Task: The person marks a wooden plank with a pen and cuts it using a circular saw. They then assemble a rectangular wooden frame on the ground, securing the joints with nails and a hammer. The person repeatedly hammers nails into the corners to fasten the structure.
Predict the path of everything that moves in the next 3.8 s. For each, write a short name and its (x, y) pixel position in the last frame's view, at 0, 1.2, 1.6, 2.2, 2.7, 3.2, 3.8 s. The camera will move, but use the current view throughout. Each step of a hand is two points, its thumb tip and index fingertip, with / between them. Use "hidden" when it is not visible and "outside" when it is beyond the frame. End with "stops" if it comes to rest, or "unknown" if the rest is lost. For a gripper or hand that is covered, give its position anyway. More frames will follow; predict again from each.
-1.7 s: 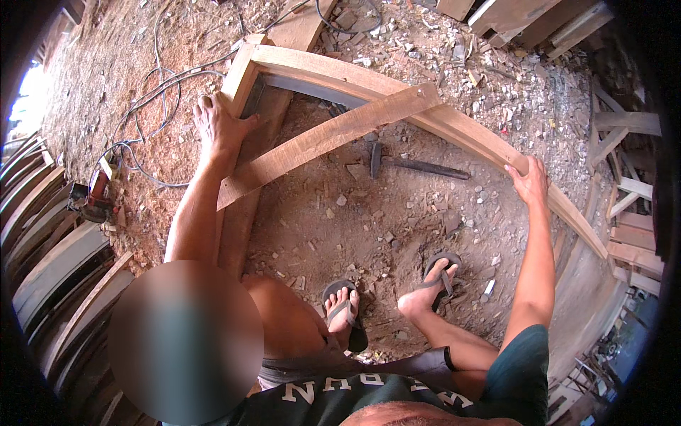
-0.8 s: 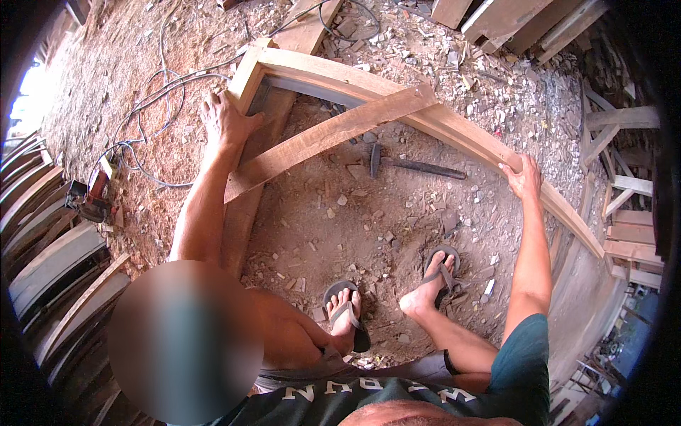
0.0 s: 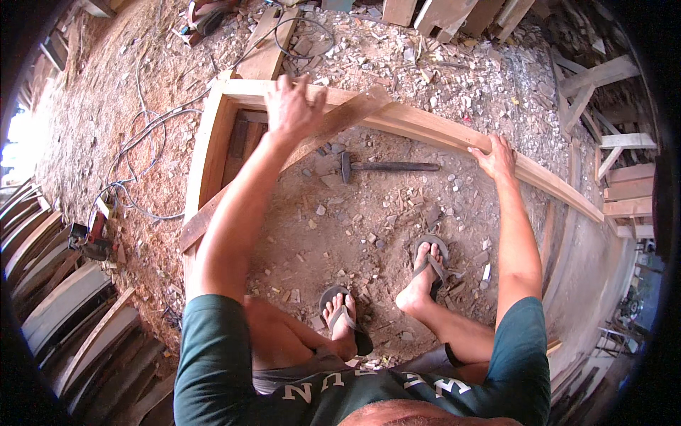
hammer: (385, 166) (405, 141) (389, 102) (407, 110) (390, 89) (391, 116) (427, 110)
left hand: (322, 94)/(301, 77) (336, 98)/(324, 89) (336, 97)/(323, 87) (337, 99)/(324, 88) (335, 100)/(323, 89) (339, 101)/(325, 90) (325, 112)/(322, 104)
right hand: (472, 151)/(491, 136) (414, 169)/(419, 151) (404, 129)/(408, 105) (409, 131)/(412, 119) (404, 121)/(411, 98) (402, 136)/(409, 126) (416, 141)/(425, 139)

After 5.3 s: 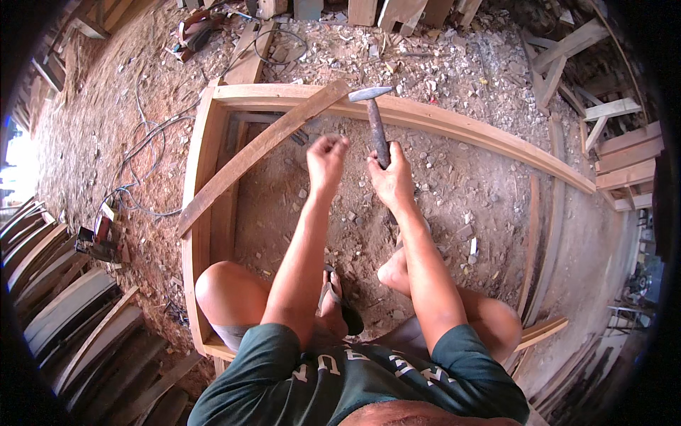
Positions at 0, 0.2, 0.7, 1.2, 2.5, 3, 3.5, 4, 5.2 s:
hammer: (377, 128) (395, 141) (392, 120) (351, 95) (369, 86) (358, 100) (368, 106) (372, 103) (181, 221)
left hand: (345, 138)/(343, 139) (327, 93)/(323, 91) (335, 92)/(333, 91) (332, 96)/(332, 94) (296, 104)/(287, 113) (262, 113)/(265, 111) (193, 235)/(185, 232) (182, 234)/(177, 231) (188, 226)/(182, 229)
right hand: (370, 159)/(380, 156) (383, 164)/(392, 162) (388, 142)/(393, 135) (364, 119)/(364, 92) (372, 122)/(377, 107) (370, 121)/(375, 110) (377, 127)/(381, 118) (382, 121)/(385, 113) (208, 216)/(186, 209)

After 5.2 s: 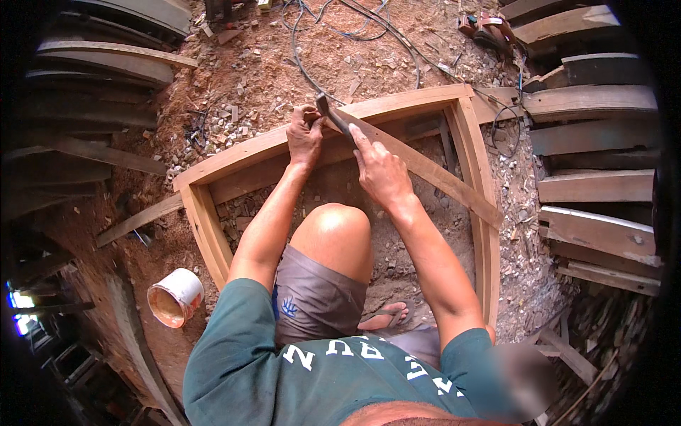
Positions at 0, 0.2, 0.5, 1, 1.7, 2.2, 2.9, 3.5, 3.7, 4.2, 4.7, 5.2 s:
hammer: (340, 122) (338, 116) (339, 110) (344, 126) (351, 137) (367, 152) (359, 149) (353, 140) (363, 152) (357, 144) (358, 149) (351, 140)
right hand: (362, 155)/(358, 126) (357, 153)/(354, 123) (355, 148)/(354, 114) (363, 154)/(368, 133) (364, 156)/(371, 148) (368, 171)/(376, 164) (360, 160)/(371, 160) (363, 160)/(369, 152) (360, 161)/(368, 154) stops

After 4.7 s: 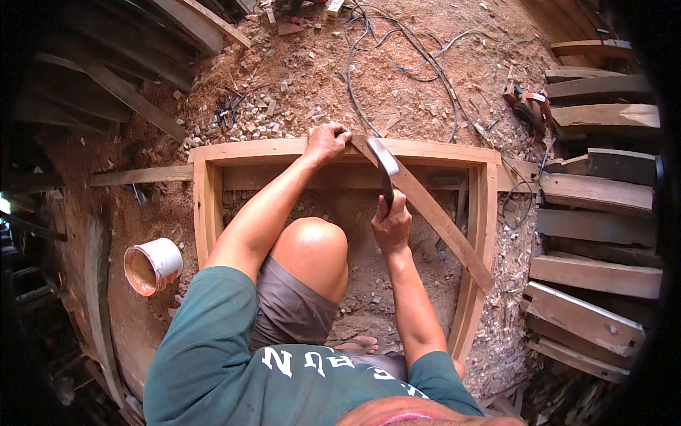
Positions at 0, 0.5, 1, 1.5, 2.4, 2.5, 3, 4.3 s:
hammer: (385, 182) (383, 172) (382, 158) (395, 167) (426, 187) (425, 182) (420, 177) (416, 146)
left hand: (351, 131)/(348, 131) (352, 133)/(349, 133) (353, 134)/(349, 132) (354, 138)/(350, 139) (345, 137)/(343, 122) (343, 130)/(341, 116) (265, 199)/(263, 190) (247, 301)/(235, 280)
right hand: (382, 193)/(391, 191) (384, 191)/(392, 190) (389, 186)/(400, 186) (399, 195)/(410, 196) (434, 202)/(439, 204) (433, 198)/(435, 199) (418, 184)/(421, 178) (420, 147)/(417, 137)

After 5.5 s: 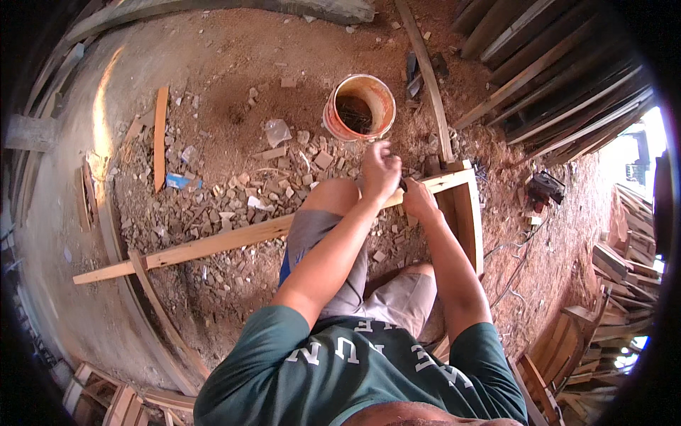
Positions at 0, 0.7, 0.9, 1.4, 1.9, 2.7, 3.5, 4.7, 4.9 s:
white and orange plastic bucket: (360, 109) (359, 117) (356, 118) (362, 114) (355, 115) (359, 115) (363, 125) (365, 119) (365, 119)
left hand: (394, 158)/(384, 143) (343, 119)/(336, 104) (355, 133)/(330, 116) (373, 134)/(340, 115) (364, 131)/(338, 118) (359, 139)/(334, 117) (343, 136)/(328, 119) (336, 92)/(355, 91) (334, 89)/(356, 89)
right hand: (408, 193)/(407, 187) (378, 123)/(373, 117) (371, 122)/(371, 119) (381, 121)/(380, 119) (385, 117)/(381, 115) (372, 125)/(374, 121) (368, 136)/(368, 134) (368, 102)/(360, 100) (373, 101)/(368, 98)

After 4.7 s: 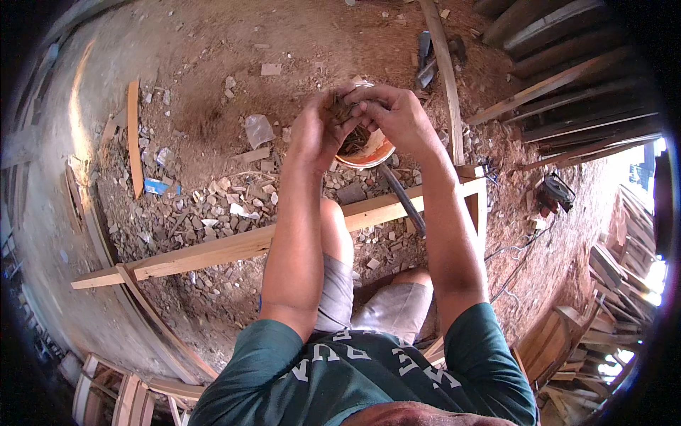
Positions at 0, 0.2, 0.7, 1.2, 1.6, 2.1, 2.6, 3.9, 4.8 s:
hammer: (401, 196) (401, 196) hidden hidden hidden hidden hidden (399, 183) (450, 309)
handful of nails: (339, 108) (341, 108) (341, 107) (288, 110) (290, 111) (296, 113) (290, 115) (286, 115) (387, 276)
left hand: (324, 91)/(350, 89) (322, 88)/(352, 87) (320, 89)/(351, 89) (281, 94)/(291, 92) (280, 98)/(295, 86) (284, 97)/(293, 92) (277, 99)/(288, 91) (280, 93)/(291, 90) (375, 251)/(423, 246)
right hand: (366, 107)/(356, 102) (374, 106)/(367, 100) (361, 109)/(361, 102) (388, 149)/(386, 142) (356, 121)/(354, 121) (346, 108)/(346, 108) (343, 108)/(342, 108) (395, 205)/(408, 196) (427, 315)/(427, 315)

